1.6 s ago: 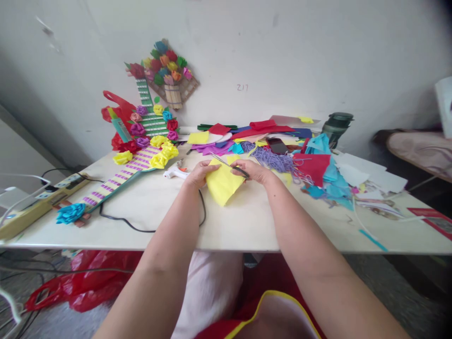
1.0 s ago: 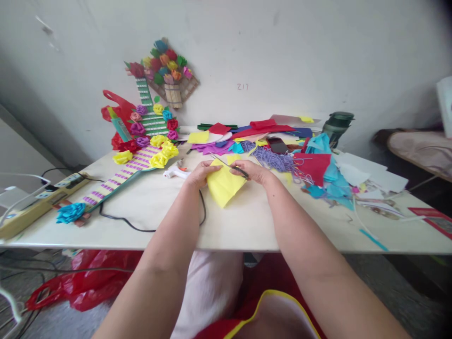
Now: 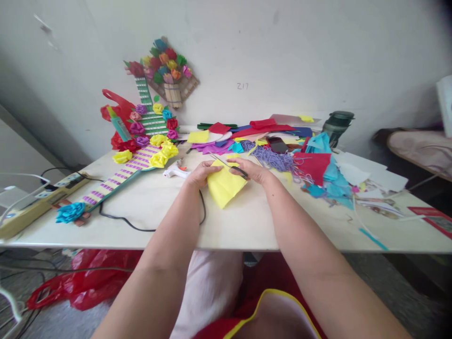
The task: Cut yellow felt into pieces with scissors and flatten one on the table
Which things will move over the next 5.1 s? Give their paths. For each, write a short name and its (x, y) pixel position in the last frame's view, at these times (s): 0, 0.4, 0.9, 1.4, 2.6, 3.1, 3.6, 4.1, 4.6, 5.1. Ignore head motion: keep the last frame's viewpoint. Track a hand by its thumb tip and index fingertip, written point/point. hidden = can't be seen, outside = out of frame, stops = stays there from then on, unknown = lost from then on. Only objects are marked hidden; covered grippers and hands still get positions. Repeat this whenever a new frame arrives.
yellow felt sheet: (225, 185) (225, 185) (221, 172) (217, 166) (224, 170) (223, 180) (223, 176) (223, 178) (222, 176) (222, 173)
black-handled scissors: (233, 168) (233, 168) (242, 158) (240, 170) (245, 176) stops
left hand: (222, 168)/(224, 168) (221, 168)/(224, 166) (214, 160)/(214, 159) (210, 155)/(210, 154) (217, 151)/(215, 156) (230, 165)/(220, 169) (220, 158)/(217, 161) (222, 160)/(222, 164) (217, 159)/(217, 162) (215, 157)/(214, 160)
right hand: (227, 172)/(225, 163) (228, 172)/(225, 161) (237, 163)/(241, 162) (243, 175)/(243, 171) (228, 160)/(238, 165) (226, 169)/(238, 169) (230, 166)/(237, 170) (232, 169)/(237, 172) (234, 161)/(238, 167) (241, 158)/(242, 161)

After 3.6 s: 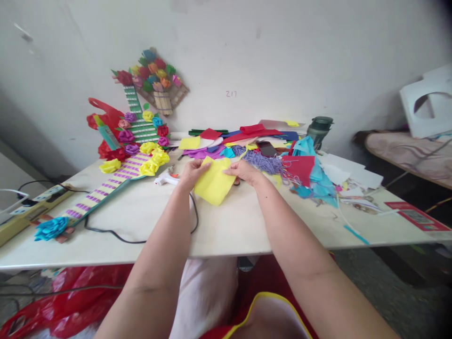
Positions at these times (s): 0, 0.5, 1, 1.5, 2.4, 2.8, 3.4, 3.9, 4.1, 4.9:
black-handled scissors: (236, 182) (236, 182) (236, 182) (236, 182) (234, 173) (236, 166) (233, 168) stops
right hand: (221, 172)/(228, 175) (223, 175)/(228, 178) (225, 167)/(229, 172) (232, 163)/(233, 166) (240, 178)/(236, 170) (236, 170)/(235, 168) (234, 171)/(231, 171) (234, 180)/(229, 173) stops

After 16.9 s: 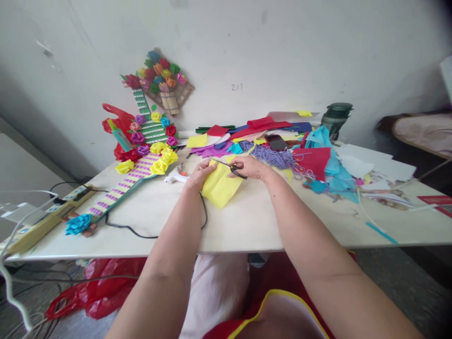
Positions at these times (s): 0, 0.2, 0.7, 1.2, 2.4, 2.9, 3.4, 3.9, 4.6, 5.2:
black-handled scissors: (230, 166) (230, 166) (230, 167) (230, 167) (230, 166) (229, 167) (229, 167) (245, 155) (259, 161) (259, 160)
right hand: (228, 177)/(230, 170) (228, 176)/(229, 169) (229, 177)/(227, 163) (229, 176)/(227, 163) (228, 176)/(226, 160) (228, 176)/(226, 161) (228, 176)/(226, 162) (242, 160)/(247, 154) (259, 162)/(266, 161) (260, 161)/(265, 159)

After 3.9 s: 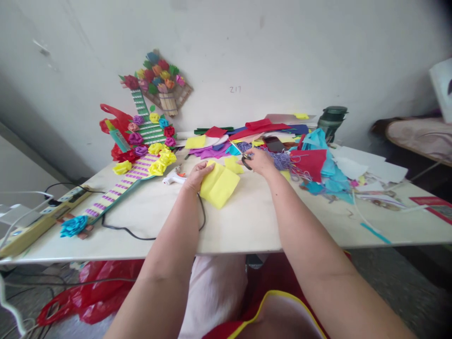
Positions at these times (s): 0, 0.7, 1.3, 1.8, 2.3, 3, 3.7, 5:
black-handled scissors: (243, 156) (257, 162) (257, 162) (240, 160) (234, 166) stops
right hand: (240, 161)/(245, 156) (257, 164)/(263, 163) (258, 163)/(263, 160) (235, 167)/(233, 161) (230, 176)/(228, 169) stops

